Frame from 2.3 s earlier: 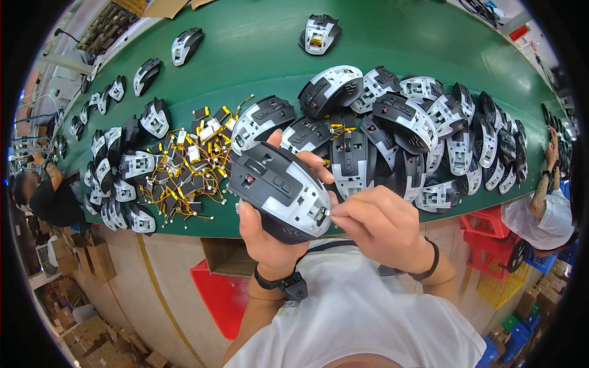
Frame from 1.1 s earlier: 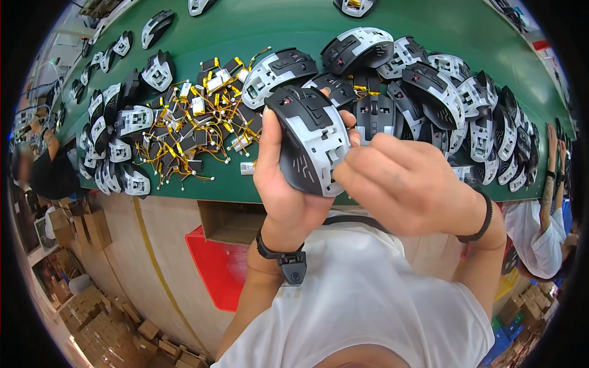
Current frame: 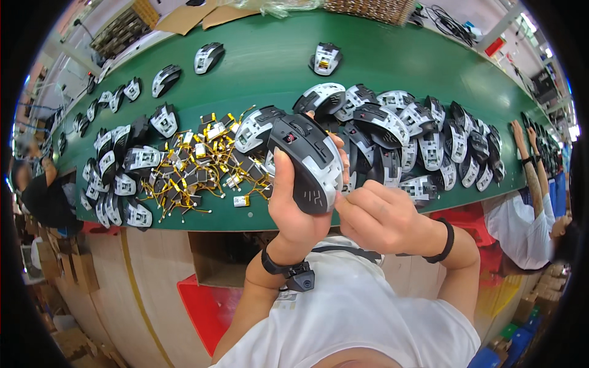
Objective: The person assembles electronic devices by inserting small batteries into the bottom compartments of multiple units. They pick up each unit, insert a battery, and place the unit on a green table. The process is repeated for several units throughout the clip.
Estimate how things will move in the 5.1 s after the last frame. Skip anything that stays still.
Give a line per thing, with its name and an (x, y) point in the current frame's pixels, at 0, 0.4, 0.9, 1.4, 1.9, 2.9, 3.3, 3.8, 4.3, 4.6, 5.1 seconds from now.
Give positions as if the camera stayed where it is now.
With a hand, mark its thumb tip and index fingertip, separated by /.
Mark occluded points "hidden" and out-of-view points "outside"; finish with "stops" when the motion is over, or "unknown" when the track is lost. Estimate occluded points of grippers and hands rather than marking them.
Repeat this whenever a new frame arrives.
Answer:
black and silver computer mouse: (306, 163) (290, 156) (274, 172) (272, 156) (278, 144) (273, 142) (290, 146) (289, 144) (278, 136) (278, 136) (264, 139)
small silver battery with yellow tape and wires: hidden (358, 205) (352, 196) (346, 188) (317, 174) (302, 167) (313, 166) (313, 174) (303, 152) (301, 152) (295, 147)
left hand: (264, 151)/(312, 118) (234, 165)/(297, 104) (230, 191)/(277, 120) (227, 161)/(271, 110) (237, 144)/(278, 107) (232, 142)/(274, 106) (249, 138)/(300, 109) (248, 135)/(301, 108) (240, 128)/(287, 102) (238, 130)/(285, 102) (223, 146)/(255, 102)
right hand: (355, 213)/(341, 193) (339, 210)/(337, 173) (311, 205)/(305, 205) (337, 199)/(332, 170) (320, 182)/(317, 166) (310, 181)/(311, 160) (311, 176)/(326, 161) (317, 181)/(330, 164) (323, 160)/(328, 143) (322, 165)/(322, 150) (309, 183)/(301, 151)

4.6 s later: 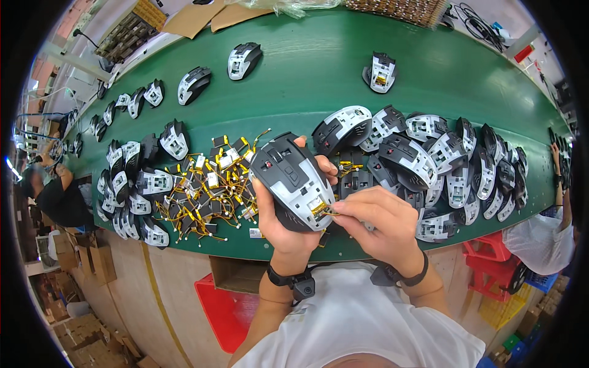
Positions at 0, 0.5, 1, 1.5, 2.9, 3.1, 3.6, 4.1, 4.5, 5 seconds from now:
black and silver computer mouse: (293, 182) (278, 186) (280, 184) (291, 184) (346, 77) stops
small silver battery with yellow tape and wires: (318, 207) (311, 199) (311, 204) (315, 203) (338, 82) stops
black and silver computer mouse: (245, 61) (245, 61) (245, 61) (245, 61) (245, 61) (272, 49) (207, 114) (313, 205) (324, 218) (319, 224)
small silver battery with yellow tape and wires: hidden hidden hidden hidden hidden hidden (375, 238) (354, 195) (352, 197) (357, 204)
left hand: (248, 179)/(301, 142) (233, 198)/(266, 141) (230, 191)/(276, 138) (246, 178)/(297, 136) (290, 23)/(269, 9) (283, 51)/(252, 42) (175, 90)/(224, 82) (293, 212)/(316, 161) (318, 226)/(328, 176) (298, 224)/(333, 178)
right hand: (340, 216)/(340, 206) (325, 231)/(318, 203) (333, 234)/(323, 216) (347, 219)/(333, 208) (385, 263)/(383, 255) (378, 258)/(382, 250) (381, 250)/(386, 246) (369, 199)/(372, 193) (358, 194)/(356, 184) (351, 208)/(351, 193)

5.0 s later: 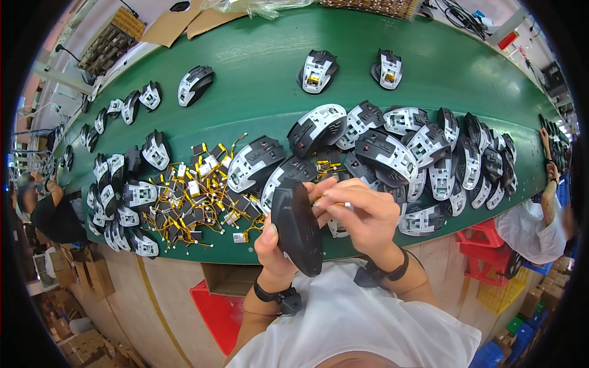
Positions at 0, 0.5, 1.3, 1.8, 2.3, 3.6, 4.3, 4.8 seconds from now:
black and silver computer mouse: (297, 226) (282, 179) (294, 192) (290, 187) (294, 193) (284, 195) (288, 200) (289, 200)
small silver battery with yellow tape and wires: (333, 204) (346, 215) (363, 230) (358, 224) (357, 224) hidden hidden hidden
left hand: (272, 229)/(309, 180) (261, 195)/(259, 160) (308, 219)/(264, 176) (307, 215)/(261, 176) (314, 223)/(260, 181) (297, 226)/(254, 186) (307, 235)/(253, 192) (306, 234)/(256, 190)
right hand: (327, 209)/(326, 194) (340, 227)/(320, 222) (337, 221)/(334, 230) (334, 214)/(337, 216) (331, 218)/(338, 220) (325, 223)/(316, 215) (326, 223)/(317, 217) (327, 227)/(318, 215)

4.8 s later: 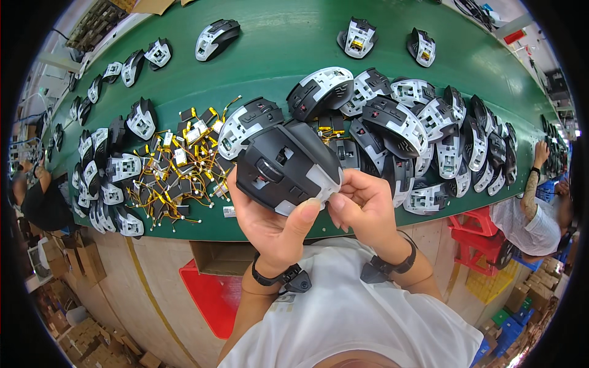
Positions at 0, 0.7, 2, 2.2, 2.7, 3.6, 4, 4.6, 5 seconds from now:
black and silver computer mouse: (288, 167) (290, 157) (276, 165) (277, 168) (288, 154) (280, 154) (283, 152) (271, 155) (278, 154)
small silver battery with yellow tape and wires: hidden (335, 210) (325, 184) (327, 188) (325, 187) (314, 169) (315, 175) (308, 173) (307, 175)
left hand: (312, 205)/(251, 154) (258, 167)/(305, 118) (287, 194)/(270, 126) (295, 200)/(274, 128) (269, 159)/(294, 119) (258, 154)/(283, 121) (253, 148)/(287, 118) (242, 157)/(268, 120) (246, 151)/(276, 117)
right hand: (332, 200)/(321, 186) (331, 217)/(320, 194) (332, 187)/(331, 181) (331, 188)/(333, 182) (331, 202)/(335, 185) (320, 191)/(319, 175) (335, 199)/(319, 186) (322, 205)/(310, 182) (328, 202)/(313, 189)

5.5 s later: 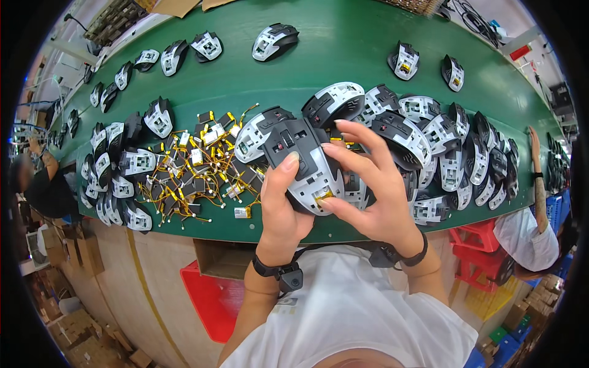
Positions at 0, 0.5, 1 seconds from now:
black and silver computer mouse: (303, 167) (329, 65) (326, 52)
small silver battery with yellow tape and wires: (323, 193) (326, 75) (319, 60)
left hand: (285, 158)/(324, 140) (331, 41)/(314, 45) (303, 38)/(279, 20)
right hand: (328, 201)/(335, 147) (356, 219)/(356, 186) (359, 245)/(357, 231)

